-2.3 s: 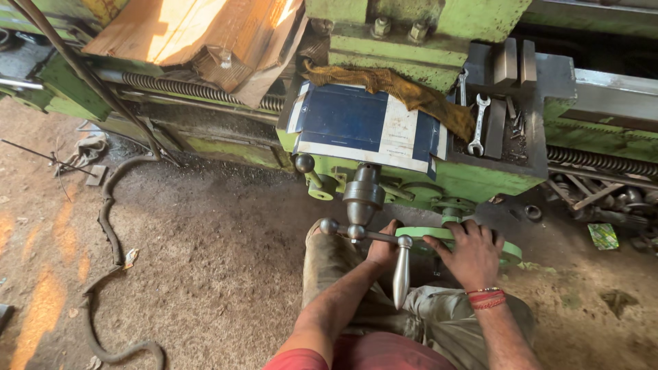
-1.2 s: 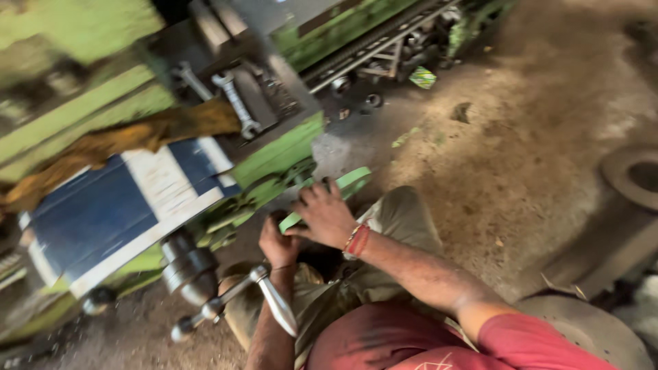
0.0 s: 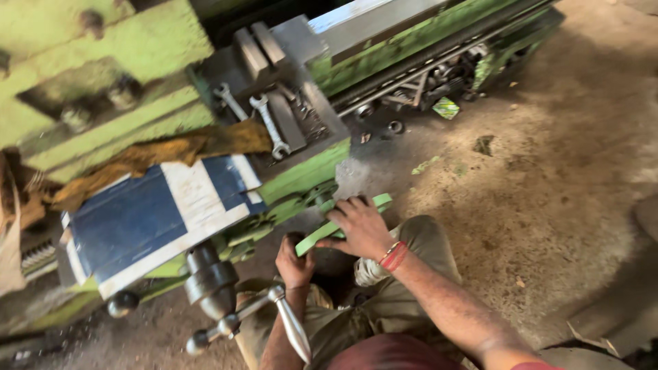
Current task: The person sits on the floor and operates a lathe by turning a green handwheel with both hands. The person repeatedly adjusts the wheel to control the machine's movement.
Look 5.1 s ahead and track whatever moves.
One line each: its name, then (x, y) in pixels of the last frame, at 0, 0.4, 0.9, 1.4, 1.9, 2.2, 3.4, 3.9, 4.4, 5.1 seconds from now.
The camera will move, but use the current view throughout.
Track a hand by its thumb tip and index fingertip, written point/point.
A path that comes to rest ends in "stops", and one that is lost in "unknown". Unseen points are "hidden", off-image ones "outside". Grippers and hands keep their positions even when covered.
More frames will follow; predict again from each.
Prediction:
left hand: (309, 243)/(301, 239) (303, 249)/(295, 240) (303, 250)/(283, 236) (303, 251)/(292, 243) (303, 250)/(291, 243) (302, 251)/(291, 243) (305, 252)/(296, 243) stops
right hand: (320, 246)/(329, 213) (316, 253)/(328, 221) (313, 256)/(326, 222) (311, 258)/(322, 226) (309, 259)/(321, 226) stops

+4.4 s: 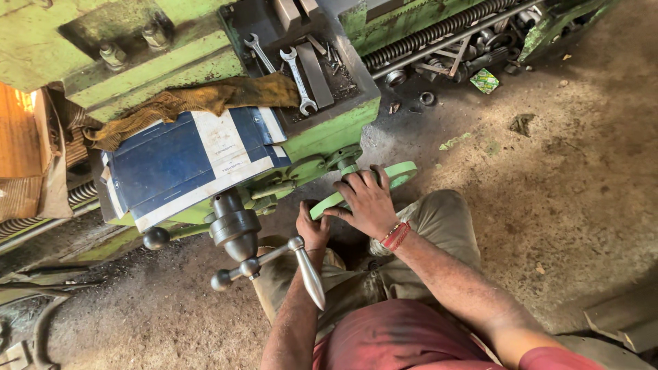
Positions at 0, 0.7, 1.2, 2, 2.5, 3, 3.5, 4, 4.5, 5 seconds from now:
green lathe handwheel: (363, 189) (364, 188) (364, 187) (364, 186) (365, 184) (369, 175) (353, 171) (364, 170) (363, 185) (364, 187)
left hand: (326, 210)/(316, 202) (327, 207)/(317, 200) (327, 208)/(317, 202) (328, 205)/(317, 201) (332, 209)/(318, 200) (334, 194)/(326, 186) (332, 194)/(325, 186) (324, 192)/(320, 180) (331, 208)/(321, 202) (327, 208)/(319, 205)
right hand: (327, 213)/(339, 185) (326, 213)/(337, 185) (325, 214)/(335, 185) (324, 214)/(335, 185) (325, 211)/(336, 183) (330, 202)/(343, 176) (345, 182)/(346, 159) (358, 182)/(368, 156) (350, 201)/(361, 175) (345, 204)/(359, 175)

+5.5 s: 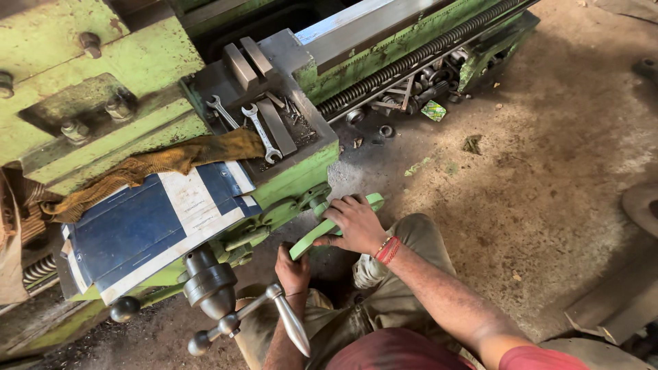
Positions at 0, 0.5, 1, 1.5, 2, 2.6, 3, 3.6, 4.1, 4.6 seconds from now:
left hand: (304, 249)/(294, 247) (306, 250)/(294, 246) (318, 241)/(305, 237) (317, 240)/(303, 242) (315, 239)/(302, 243) (317, 240)/(304, 238) (316, 239)/(304, 239) stops

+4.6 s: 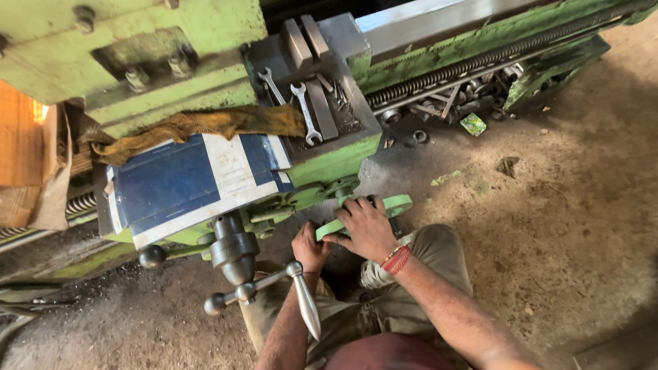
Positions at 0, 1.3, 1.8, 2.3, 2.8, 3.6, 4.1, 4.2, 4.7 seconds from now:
right hand: (327, 241)/(340, 213) (352, 225)/(368, 199) (350, 227)/(366, 202) (348, 228)/(365, 202) (348, 228)/(365, 202) (346, 228)/(364, 202) (344, 229)/(363, 201) stops

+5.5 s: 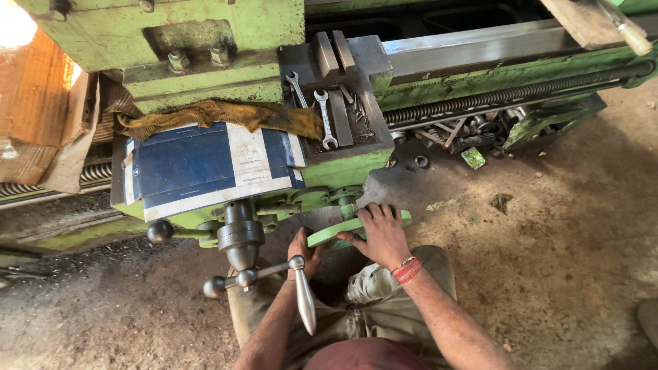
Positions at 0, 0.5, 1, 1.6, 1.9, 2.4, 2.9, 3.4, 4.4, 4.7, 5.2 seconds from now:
left hand: (321, 241)/(312, 233) (340, 238)/(333, 225) (337, 236)/(327, 229) (335, 238)/(324, 231) (336, 237)/(325, 231) (336, 239)/(324, 234) (336, 239)/(323, 232) (335, 241)/(324, 233) (333, 240)/(322, 233) (330, 242)/(318, 235) (328, 243)/(317, 235)
right hand: (340, 238)/(361, 213) (338, 240)/(358, 216) (340, 242)/(356, 217) (354, 237)/(372, 216) (353, 236)/(373, 216) (353, 239)/(372, 214) (351, 239)/(369, 213) (351, 239)/(369, 217) (347, 240)/(366, 215) stops

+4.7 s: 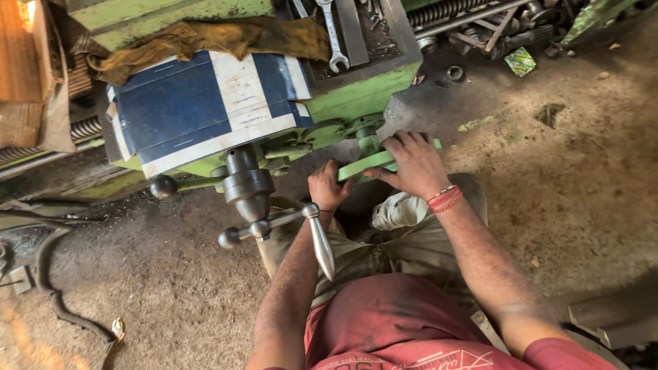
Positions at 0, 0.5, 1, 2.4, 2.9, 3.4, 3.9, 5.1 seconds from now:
right hand: (367, 175)/(387, 146) (364, 177)/(385, 145) (364, 179)/(384, 147) (359, 179)/(381, 150) (358, 179)/(381, 150) (359, 177)/(378, 149) (358, 174)/(376, 144) (353, 178)/(372, 148)

